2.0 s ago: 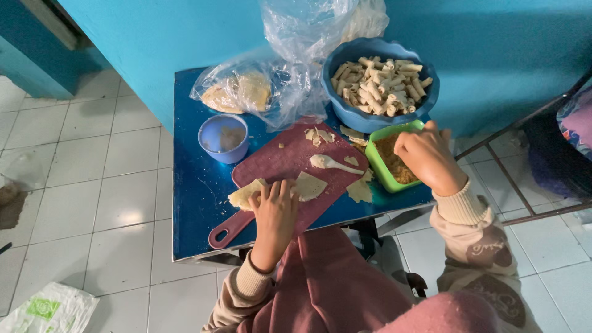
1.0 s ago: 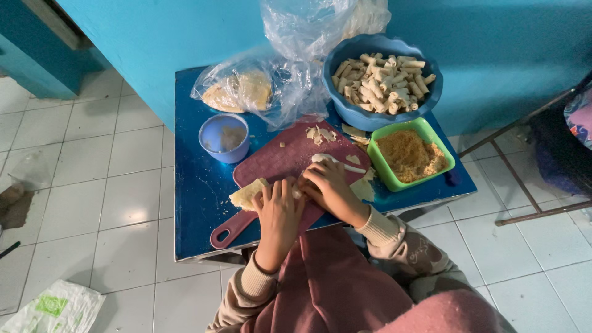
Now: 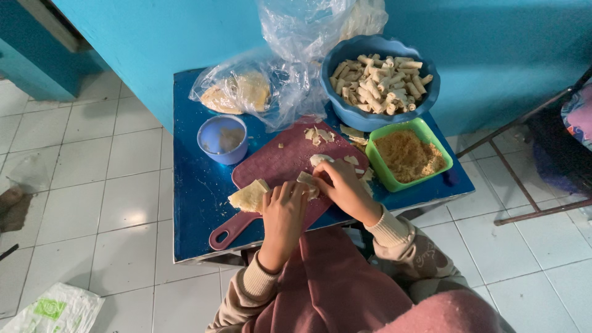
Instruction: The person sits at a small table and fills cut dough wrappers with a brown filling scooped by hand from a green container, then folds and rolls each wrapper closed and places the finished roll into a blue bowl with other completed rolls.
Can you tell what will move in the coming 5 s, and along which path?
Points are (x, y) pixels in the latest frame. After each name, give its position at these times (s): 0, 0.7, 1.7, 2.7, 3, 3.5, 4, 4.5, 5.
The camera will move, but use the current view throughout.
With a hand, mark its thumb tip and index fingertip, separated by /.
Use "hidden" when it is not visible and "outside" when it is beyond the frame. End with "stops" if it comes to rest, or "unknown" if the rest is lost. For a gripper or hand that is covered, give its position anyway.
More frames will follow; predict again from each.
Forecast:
stack of cut dough wrappers: (248, 196) (248, 196) (248, 196) (248, 196) (248, 196) (261, 192) (263, 193) (255, 193) (246, 195)
left hand: (305, 195)/(303, 186) (299, 197)/(300, 190) (302, 184)/(299, 175) (294, 192)/(296, 173) (287, 186)/(287, 166) (270, 200)/(268, 188) (277, 203)/(266, 194) (243, 178)/(241, 174) (283, 172)/(278, 173)
right hand: (314, 181)/(316, 174) (312, 200)/(310, 191) (312, 191)/(306, 179) (315, 195)/(305, 174) (309, 179)/(300, 165) (319, 179)/(322, 173) (305, 181)/(297, 167) (281, 217)/(270, 201) (335, 169)/(323, 155)

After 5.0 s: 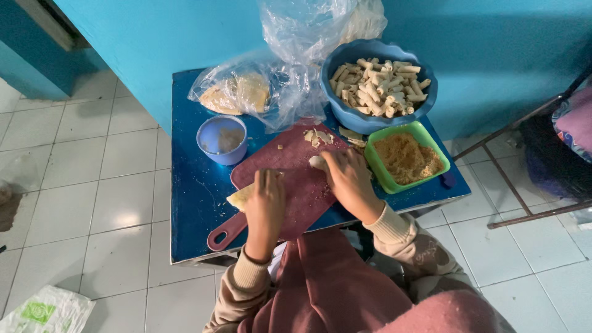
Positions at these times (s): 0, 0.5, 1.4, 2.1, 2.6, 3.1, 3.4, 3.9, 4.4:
pale dough wrapper: (277, 174) (307, 188) (307, 188) (307, 188) (304, 189) (303, 189) (302, 186) (301, 187) (294, 186)
left hand: (280, 174)/(275, 175) (292, 196)/(292, 184) (295, 195)/(292, 185) (294, 193)/(292, 186) (293, 198)/(283, 183) (293, 196)/(283, 186) (293, 195)/(285, 188) (291, 193)/(281, 181) (295, 196)/(280, 178)
right hand: (332, 172)/(320, 158) (337, 173)/(318, 165) (322, 183)/(314, 174) (329, 171)/(324, 165) (347, 158)/(354, 156) (387, 162)/(394, 163) (389, 160)/(390, 157) (356, 154)/(362, 156) (301, 193)/(298, 187)

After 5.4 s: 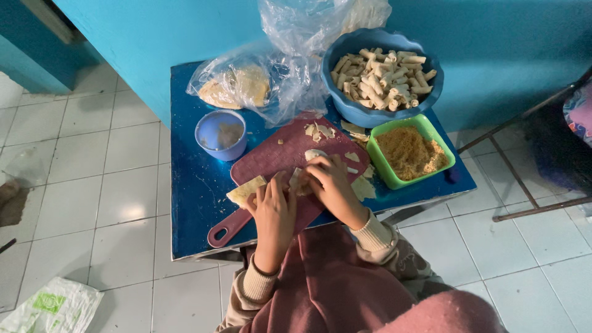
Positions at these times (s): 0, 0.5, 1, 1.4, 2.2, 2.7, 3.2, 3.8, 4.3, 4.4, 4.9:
left hand: (292, 188)/(282, 172) (297, 189)/(294, 183) (300, 189)/(294, 183) (299, 197)/(297, 188) (296, 181)/(291, 180) (296, 180)/(294, 178) (296, 179)/(290, 174) (296, 188)/(294, 173) (291, 184)/(295, 178) (292, 184)/(293, 177) (293, 183)/(292, 170)
right hand: (310, 181)/(306, 171) (316, 177)/(319, 173) (311, 182)/(310, 175) (312, 195)/(304, 185) (306, 181)/(306, 175) (305, 187)/(304, 176) (304, 181)/(303, 172) (304, 181)/(302, 177) (305, 188)/(300, 174) (305, 188)/(300, 174) (310, 185)/(304, 173)

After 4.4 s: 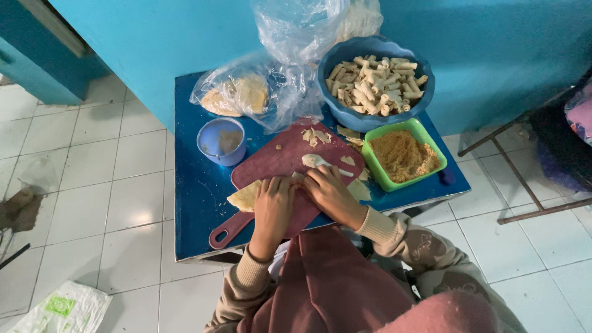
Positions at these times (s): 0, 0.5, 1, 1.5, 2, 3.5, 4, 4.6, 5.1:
white plastic spoon: (323, 163) (323, 163) (323, 163) (323, 163) (323, 163) (323, 163) (323, 163) (316, 162) (309, 166)
stack of cut dough wrappers: (243, 197) (243, 197) (243, 197) (243, 197) (262, 195) (258, 193) (270, 196) (248, 193) (248, 193)
pale dough wrapper: hidden hidden hidden hidden hidden hidden (265, 172) (306, 184) (307, 184)
left hand: (294, 188)/(295, 182) (295, 187)/(294, 174) (293, 187)/(292, 179) (280, 184)/(280, 171) (274, 206)/(267, 186) (245, 183)/(243, 181) (255, 171)/(251, 170) (295, 191)/(287, 182) (296, 191)/(284, 180)
right hand: (307, 192)/(301, 178) (312, 189)/(306, 177) (313, 188)/(305, 174) (306, 183)/(296, 175) (307, 185)/(300, 179) (282, 211)/(269, 197) (300, 191)/(286, 181) (325, 163)/(325, 153) (325, 173)/(313, 169)

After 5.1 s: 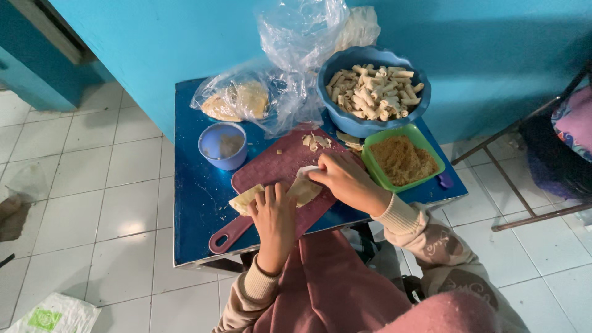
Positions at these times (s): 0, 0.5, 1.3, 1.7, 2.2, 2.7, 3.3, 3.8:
white plastic spoon: (308, 171) (307, 168) (316, 165) (320, 168) stops
right hand: (323, 180)/(311, 176) (319, 180)/(309, 173) (331, 178)/(325, 169) (376, 157)/(379, 154) (389, 165)/(393, 166) (379, 155)/(383, 160) (306, 201)/(301, 190) (304, 195)/(304, 183)

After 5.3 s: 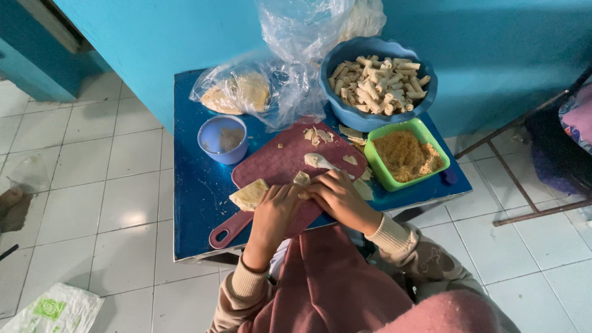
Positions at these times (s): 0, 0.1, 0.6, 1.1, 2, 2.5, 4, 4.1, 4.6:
stack of cut dough wrappers: (248, 195) (248, 195) (248, 195) (248, 195) (248, 195) (248, 195) (263, 193) stops
left hand: (302, 200)/(301, 194) (302, 196)/(300, 192) (298, 187)/(297, 181) (299, 190)/(296, 183) (298, 186)/(297, 172) (294, 183)/(292, 166) (265, 201)/(263, 197) (267, 204)/(262, 196) (261, 199)/(259, 194)
right hand: (311, 197)/(308, 191) (310, 202)/(308, 190) (315, 190)/(311, 179) (317, 191)/(310, 180) (316, 193)/(308, 179) (315, 183)/(303, 165) (287, 196)/(279, 184) (285, 200)/(277, 189) (281, 204)/(274, 194)

